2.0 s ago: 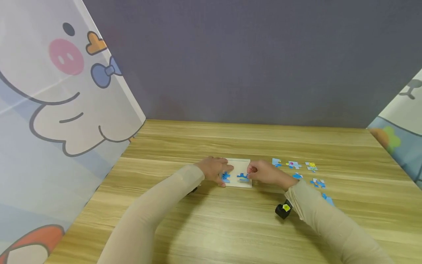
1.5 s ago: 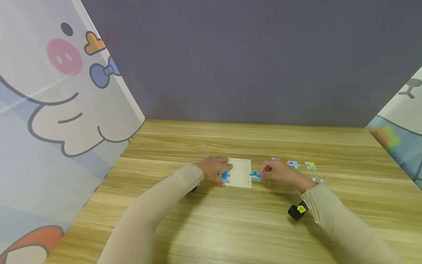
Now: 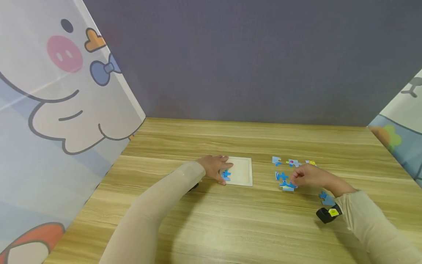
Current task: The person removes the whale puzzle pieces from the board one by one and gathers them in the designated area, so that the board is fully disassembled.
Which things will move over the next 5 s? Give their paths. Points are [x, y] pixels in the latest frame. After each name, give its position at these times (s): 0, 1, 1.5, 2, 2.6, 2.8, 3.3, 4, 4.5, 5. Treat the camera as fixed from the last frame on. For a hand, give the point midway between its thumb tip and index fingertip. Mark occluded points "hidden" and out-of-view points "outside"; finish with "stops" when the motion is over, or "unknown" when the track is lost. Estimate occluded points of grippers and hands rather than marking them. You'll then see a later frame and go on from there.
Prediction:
blue edge puzzle piece: [288, 186] [302, 192] [303, 192] [303, 194] stops
right hand: [296, 187] [310, 191] [311, 192] [312, 195] [314, 197] [314, 197] [314, 195] [279, 174] [257, 172] [237, 176]

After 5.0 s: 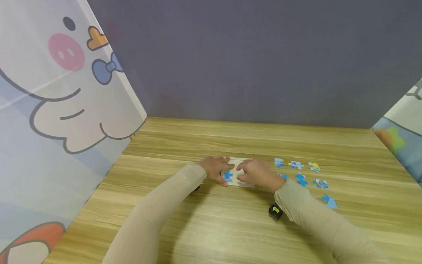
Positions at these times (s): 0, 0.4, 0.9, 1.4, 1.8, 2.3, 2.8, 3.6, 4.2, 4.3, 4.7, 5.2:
blue corner puzzle piece: [228, 177] [228, 177] [227, 177] [228, 175] [228, 176] [231, 172] [242, 173] [264, 178] [277, 189] [279, 190] [287, 194] hidden
right hand: [239, 177] [233, 181] [233, 183] [232, 181] [232, 180] [236, 173] [246, 172] [270, 180] [284, 190] [286, 192] [294, 195] unknown

